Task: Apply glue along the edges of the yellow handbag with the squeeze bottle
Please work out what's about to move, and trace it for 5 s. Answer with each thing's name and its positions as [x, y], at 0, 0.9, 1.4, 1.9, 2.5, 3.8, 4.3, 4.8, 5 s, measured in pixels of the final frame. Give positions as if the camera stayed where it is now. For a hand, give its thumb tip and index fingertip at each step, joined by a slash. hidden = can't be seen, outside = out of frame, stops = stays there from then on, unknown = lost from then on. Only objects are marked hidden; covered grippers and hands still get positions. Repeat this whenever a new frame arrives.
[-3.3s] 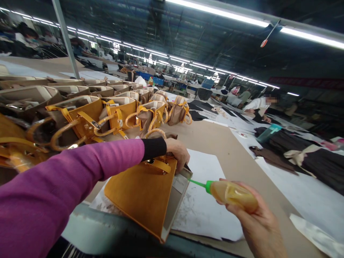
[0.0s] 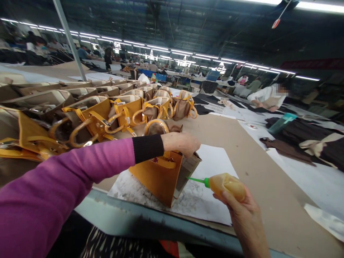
yellow handbag: [163, 172] [158, 174] [154, 176] [151, 164] [145, 170] [140, 181] stops
glue squeeze bottle with green nozzle: [226, 186] [212, 200] [214, 203] [209, 183] [202, 186] [202, 193] [201, 195] [200, 201] [200, 201]
right hand: [224, 189]/[228, 179] [210, 204]/[215, 190] [214, 205]/[216, 192] [208, 185]/[212, 176] [201, 187]/[204, 178] [201, 193]/[204, 185] [199, 195]/[202, 186] [200, 202]/[202, 192] [199, 202]/[201, 190]

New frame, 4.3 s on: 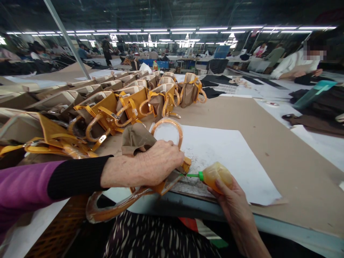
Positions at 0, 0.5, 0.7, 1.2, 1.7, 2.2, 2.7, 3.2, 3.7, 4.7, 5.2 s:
glue squeeze bottle with green nozzle: [217, 177] [216, 183] [216, 182] [212, 188] [212, 193] [211, 189] [208, 186] [207, 192] [210, 188] [219, 194] [220, 189]
right hand: [215, 177]/[217, 168] [216, 183]/[218, 174] [215, 183]/[216, 173] [212, 189]/[213, 175] [212, 195]/[212, 181] [213, 189]/[212, 178] [209, 184]/[210, 173] [208, 196]/[209, 178] [212, 189]/[213, 176] [216, 197]/[221, 183] [215, 190]/[222, 180]

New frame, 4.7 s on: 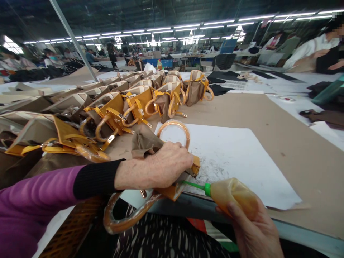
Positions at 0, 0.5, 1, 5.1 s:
yellow handbag: [163, 169] [166, 169] [167, 164] [214, 95]
glue squeeze bottle with green nozzle: [232, 196] [232, 191] [228, 183] [337, 217]
left hand: [178, 165]/[181, 169] [178, 166]/[182, 169] [175, 160]/[180, 164] [210, 99]/[204, 92]
right hand: [229, 200]/[233, 185] [227, 192]/[235, 181] [225, 184]/[231, 175] outside/[318, 199]

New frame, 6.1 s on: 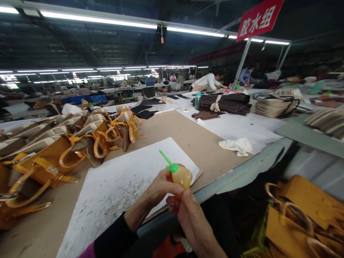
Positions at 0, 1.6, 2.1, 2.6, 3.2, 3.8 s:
glue squeeze bottle with green nozzle: [181, 177] [175, 184] [170, 182] [169, 181] [169, 177] [174, 178]
left hand: [183, 193]/[185, 172] [174, 175]/[182, 173] unknown
right hand: [187, 189]/[176, 180] [185, 187]/[184, 189] [181, 187]/[182, 196] [184, 189]/[182, 189] [182, 187]/[180, 182] [173, 184]/[171, 169]

